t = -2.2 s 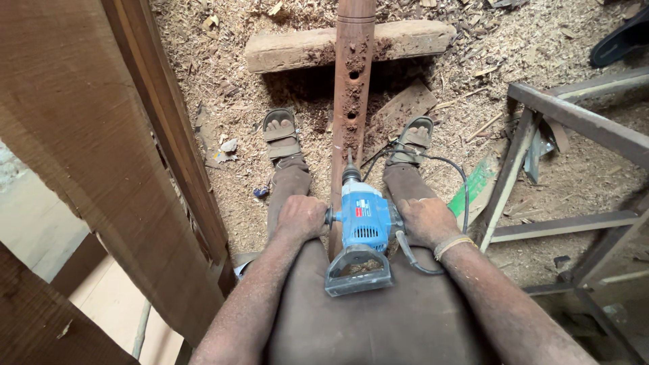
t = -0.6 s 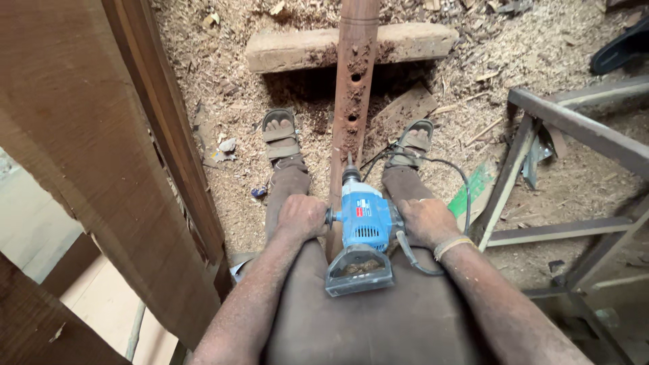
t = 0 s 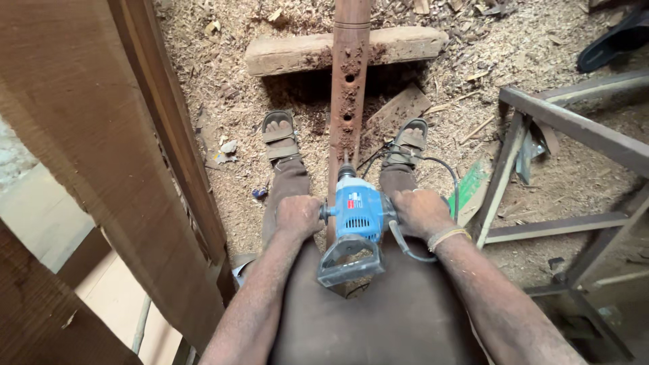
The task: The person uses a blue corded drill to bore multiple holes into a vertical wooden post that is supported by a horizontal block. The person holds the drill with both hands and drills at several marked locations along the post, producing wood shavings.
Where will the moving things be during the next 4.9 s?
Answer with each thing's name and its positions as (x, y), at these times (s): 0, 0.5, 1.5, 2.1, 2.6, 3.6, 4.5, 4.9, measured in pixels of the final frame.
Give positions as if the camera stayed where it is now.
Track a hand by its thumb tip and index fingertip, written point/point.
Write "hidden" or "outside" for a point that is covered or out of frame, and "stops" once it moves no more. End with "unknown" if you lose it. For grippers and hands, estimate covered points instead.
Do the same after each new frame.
blue corded drill: (357, 213) (359, 220) (354, 218) (353, 226) (353, 227) (356, 214) stops
left hand: (318, 219)/(315, 212) (317, 222)/(315, 217) (315, 215)/(314, 210) outside outside (307, 219)/(303, 214) stops
right hand: (394, 225)/(404, 207) (393, 240)/(401, 218) (394, 220)/(397, 212) (400, 231)/(398, 221) (400, 232)/(398, 221) (389, 227)/(397, 204) (397, 215)/(400, 202) (395, 217)/(401, 203)

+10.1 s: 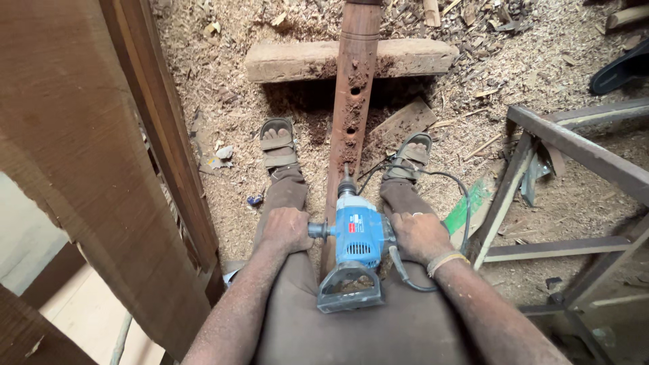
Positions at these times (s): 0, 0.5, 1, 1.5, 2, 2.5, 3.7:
blue corded drill: (358, 234) (352, 234) (349, 232) (357, 228) (359, 233) (358, 232) (376, 251)
left hand: (306, 236)/(301, 227) (301, 235)/(298, 228) (300, 233)/(296, 225) (308, 235)/(304, 228) (306, 236)/(302, 230) (306, 239)/(301, 235) (337, 269)/(325, 266)
right hand: (397, 232)/(398, 222) (396, 231)/(398, 227) (394, 237)/(396, 232) (397, 235)/(402, 222) (393, 242)/(402, 224) (393, 243)/(402, 221) (415, 219)/(410, 210)

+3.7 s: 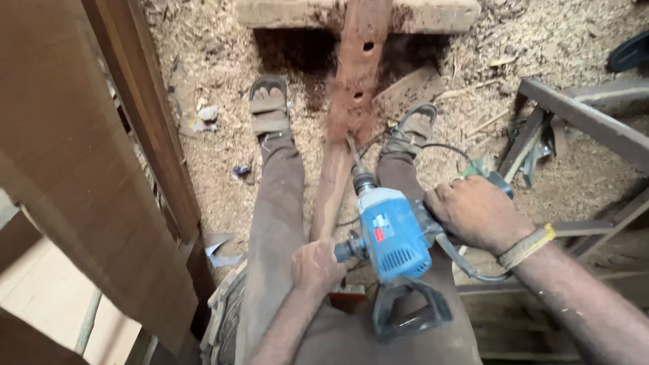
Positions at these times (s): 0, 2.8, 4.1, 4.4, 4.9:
blue corded drill: (393, 237) (361, 226) (364, 211) stops
left hand: (346, 255)/(332, 251) outside (318, 209)/(309, 199) (313, 205)/(309, 198) (312, 207)/(308, 199)
right hand: (444, 205)/(437, 194) (416, 231)/(405, 202) (403, 219)/(410, 208) stops

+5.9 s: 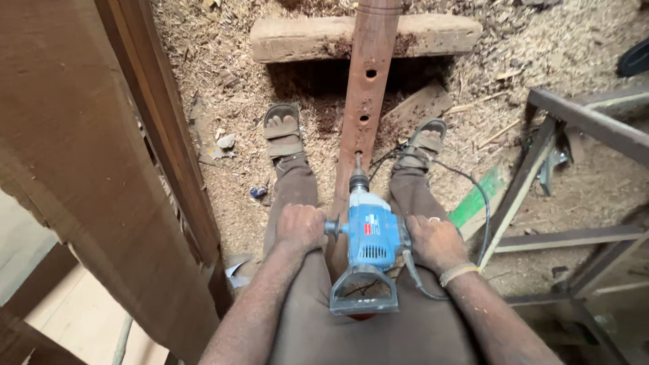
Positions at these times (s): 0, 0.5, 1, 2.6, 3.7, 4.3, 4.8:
blue corded drill: (372, 235) (372, 237) (375, 220) (379, 229) (370, 229) (371, 224) (373, 220)
left hand: (318, 230)/(316, 227) (321, 226)/(319, 223) (321, 210)/(318, 212) (316, 229)/(316, 228) (320, 225)/(313, 220) stops
right hand: (414, 236)/(416, 227) (411, 242)/(412, 226) (400, 19)/outside outside (406, 238)/(410, 214) (413, 225)/(414, 215) (411, 226)/(411, 210)

